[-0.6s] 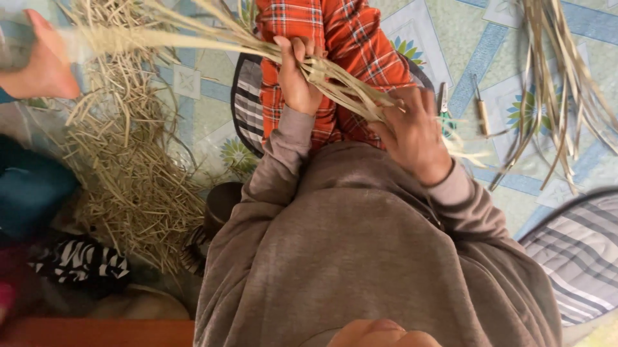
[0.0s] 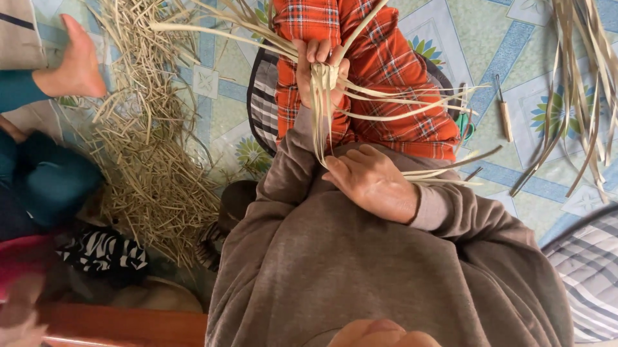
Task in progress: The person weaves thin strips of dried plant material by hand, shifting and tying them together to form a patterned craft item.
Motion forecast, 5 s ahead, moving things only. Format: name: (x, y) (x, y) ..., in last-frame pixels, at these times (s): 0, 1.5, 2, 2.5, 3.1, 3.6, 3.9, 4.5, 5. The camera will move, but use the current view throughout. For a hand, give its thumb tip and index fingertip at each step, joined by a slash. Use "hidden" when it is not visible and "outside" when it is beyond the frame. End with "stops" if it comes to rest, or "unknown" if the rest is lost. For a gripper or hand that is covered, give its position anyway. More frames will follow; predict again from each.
woven straw craft with long loose strips: (324, 76) (365, 88) (376, 89) (385, 97) (366, 100) (363, 97) (366, 96) (352, 87) (347, 75)
left hand: (297, 45)/(310, 60) (365, 53)/(363, 60) (374, 127)/(348, 72) (377, 110)/(372, 87) (375, 72)/(340, 19) (298, 43)/(255, 17) (356, 102)/(367, 93) (337, 43)/(340, 73) (331, 40)/(336, 68)
right hand: (326, 172)/(328, 157) (363, 110)/(371, 96) (369, 93)/(365, 90) (380, 100)/(372, 93) (357, 114)/(357, 117) (355, 107)/(356, 122) (354, 106)/(359, 124) (368, 127)/(379, 103) (364, 107)/(373, 97)

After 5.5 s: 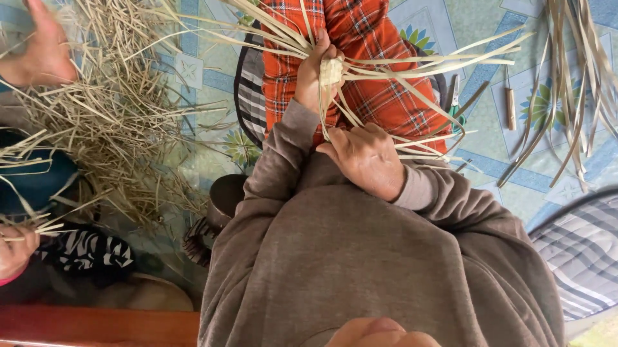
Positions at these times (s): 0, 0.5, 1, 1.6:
woven straw craft with long loose strips: (331, 71) (332, 74) (343, 76) (323, 70)
right hand: (321, 141)/(336, 135) (333, 137)/(350, 145) (343, 108)/(368, 94) (362, 121)/(379, 124)

